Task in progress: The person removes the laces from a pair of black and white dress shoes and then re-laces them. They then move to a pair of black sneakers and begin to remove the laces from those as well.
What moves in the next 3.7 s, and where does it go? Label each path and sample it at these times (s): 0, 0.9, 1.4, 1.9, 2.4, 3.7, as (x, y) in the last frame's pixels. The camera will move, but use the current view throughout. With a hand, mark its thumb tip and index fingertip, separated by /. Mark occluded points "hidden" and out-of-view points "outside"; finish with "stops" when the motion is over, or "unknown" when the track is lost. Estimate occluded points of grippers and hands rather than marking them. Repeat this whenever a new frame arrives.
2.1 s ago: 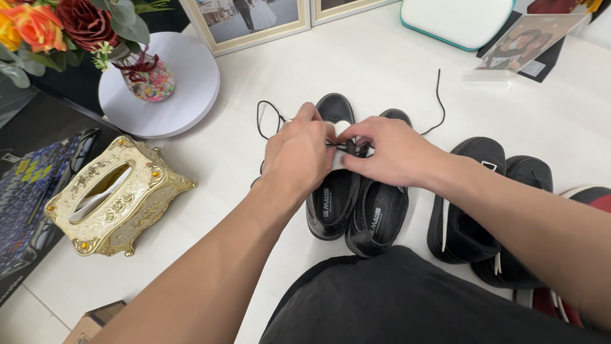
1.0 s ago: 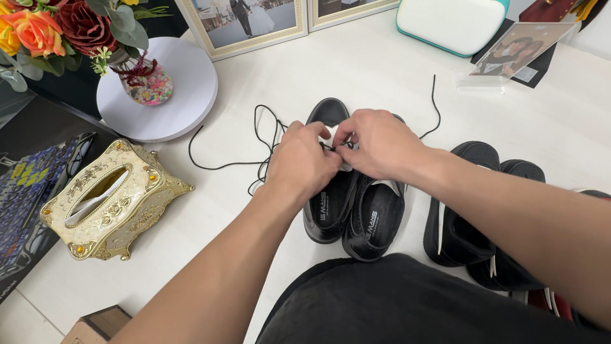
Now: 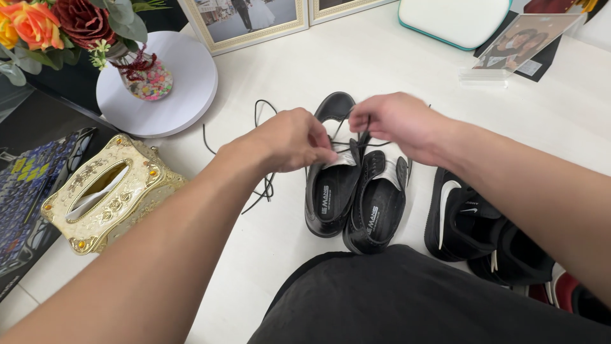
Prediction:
black and white dress shoe: (331, 165) (331, 164) (331, 166) (329, 167) (313, 157) (307, 156)
thin black shoelace: (344, 141) (338, 142) (338, 138) (352, 123) (334, 123) (305, 132)
left hand: (333, 157)/(323, 151) (256, 127)/(237, 114) (315, 141)/(320, 140) (302, 137)/(298, 138) (300, 135)/(296, 134) (262, 138)/(263, 150)
right hand: (361, 104)/(353, 117) (397, 115)/(403, 112) (353, 133)/(356, 131) (417, 65)/(418, 81) (382, 121)/(382, 106) (339, 141)/(332, 127)

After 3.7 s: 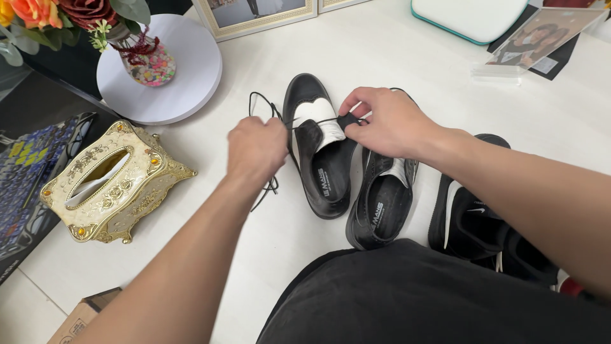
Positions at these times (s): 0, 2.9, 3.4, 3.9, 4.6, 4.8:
black and white dress shoe: (318, 146) (330, 161) stops
thin black shoelace: (317, 121) (331, 93) (261, 130) (278, 69) (303, 111) (306, 122)
left hand: (273, 125)/(272, 138) (328, 15)/(342, 49) (288, 32)/(293, 63) (280, 59)/(291, 86) (245, 113)/(262, 134) (247, 124)/(263, 145)

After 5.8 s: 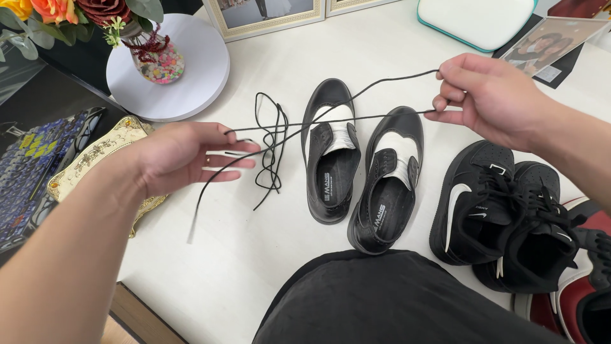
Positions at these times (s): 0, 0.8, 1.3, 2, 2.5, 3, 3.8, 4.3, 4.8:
thin black shoelace: (329, 115) (367, 92) (370, 96) (340, 88) (325, 111) (315, 141) (349, 190) (272, 115) (283, 124)
left hand: (227, 128)/(235, 142) (354, 124)/(339, 96) (330, 87)/(324, 115) (336, 82)/(326, 107) (292, 69)/(307, 76) (259, 138)/(258, 149) (316, 118)/(337, 139) (266, 108)/(272, 129) (283, 152)/(273, 130)
right hand: (443, 67)/(441, 81) (423, 79)/(418, 89) (448, 78)/(445, 88) (354, 79)/(348, 103) (347, 113)/(334, 133) (350, 132)/(358, 161) (328, 114)/(311, 112) (345, 103)/(333, 108) (396, 125)/(398, 132)

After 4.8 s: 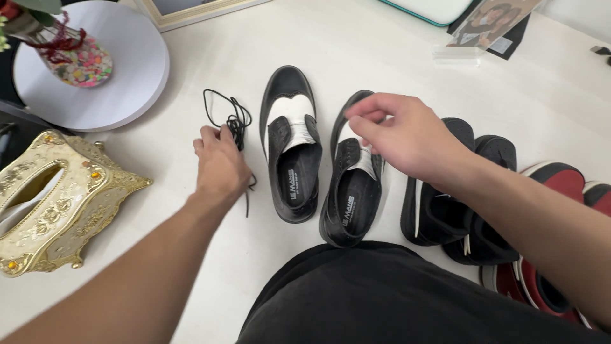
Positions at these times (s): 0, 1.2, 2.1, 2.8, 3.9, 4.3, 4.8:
thin black shoelace: (236, 129) (235, 140) (252, 118) (257, 114) (240, 101) (278, 90) (278, 90)
thin black shoelace: (229, 113) (229, 113) (243, 134) (250, 111) (243, 94) (279, 91) (279, 91)
black Nike sneaker: (434, 196) (434, 196) (434, 196) (434, 196) (434, 196) (434, 196) (499, 154)
red and black Jordan sneaker: (539, 258) (539, 258) (539, 258) (539, 258) (539, 258) (539, 258) (591, 230)
red and black Jordan sneaker: (600, 199) (600, 199) (600, 199) (600, 199) (600, 199) (600, 199) outside
left hand: (241, 158)/(226, 136) (252, 147)/(245, 120) (242, 154)/(225, 114) (261, 159)/(247, 145) (236, 128)/(220, 103) (272, 83)/(249, 60) (486, 198)/(456, 191)
right hand: (350, 122)/(354, 126) (343, 196)/(370, 183) (344, 199)/(370, 178) (340, 201)/(363, 176) (342, 201)/(365, 169) (403, 217)/(405, 197) (556, 251)/(583, 261)

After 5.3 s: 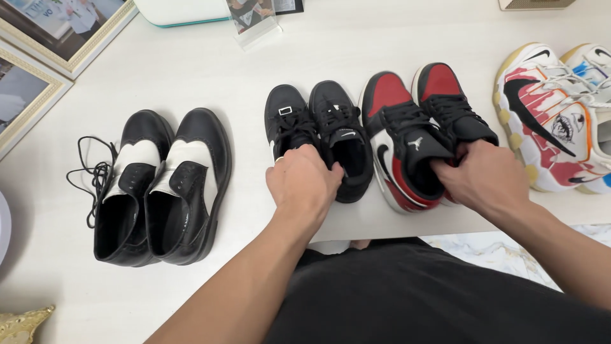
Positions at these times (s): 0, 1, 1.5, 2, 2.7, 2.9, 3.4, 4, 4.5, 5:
black Nike sneaker: (291, 132) (281, 147) (273, 162) stops
black Nike sneaker: (341, 140) (328, 151) (340, 156) (335, 150) (328, 159) (324, 160) (324, 158) (331, 159) (325, 158) (334, 158)
red and black Jordan sneaker: (401, 140) (411, 150) stops
red and black Jordan sneaker: (453, 119) (474, 135) stops
flat black sneaker lace: (338, 118) (338, 118) (342, 137) (338, 131) (328, 145) (321, 143) (317, 141) (369, 142) (322, 141) (335, 143)
left hand: (340, 168)/(319, 180) (306, 181)/(286, 184) (331, 149)/(329, 137) (325, 139)/(323, 139) (318, 142)/(318, 143) (300, 132)/(301, 132) (199, 65)/(168, 52) (322, 163)/(305, 142) (252, 115)/(239, 93) (310, 156)/(317, 146)
right hand: (437, 162)/(462, 170) (408, 171)/(418, 166) (356, 160)/(359, 149) (347, 150)/(349, 136) (332, 157)/(333, 140) (336, 156)/(334, 140) (340, 154)/(341, 144) (437, 49)/(428, 53) (366, 151)/(367, 132) (352, 161)/(349, 144)

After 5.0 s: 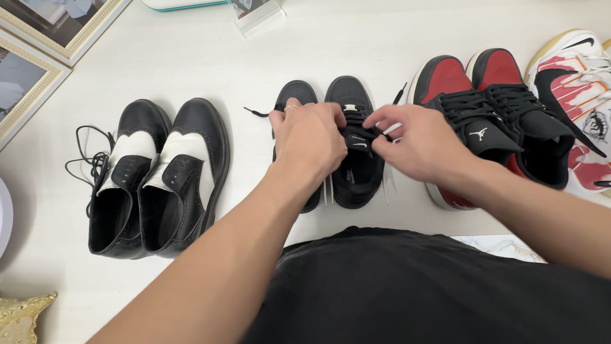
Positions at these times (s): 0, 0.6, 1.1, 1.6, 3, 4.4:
flat black sneaker lace: (355, 126) (356, 129) (357, 133) (357, 132) (363, 116) (345, 128)
left hand: (330, 140)/(337, 130) (361, 155)/(343, 131) (394, 188)/(361, 189) (376, 186)/(357, 185) (373, 177)/(359, 184) (374, 173)/(360, 179)
right hand: (375, 145)/(370, 128) (363, 131)/(372, 140) (371, 132)/(378, 130) (373, 153)/(379, 139) (383, 73)/(391, 78) (375, 138)/(375, 129)

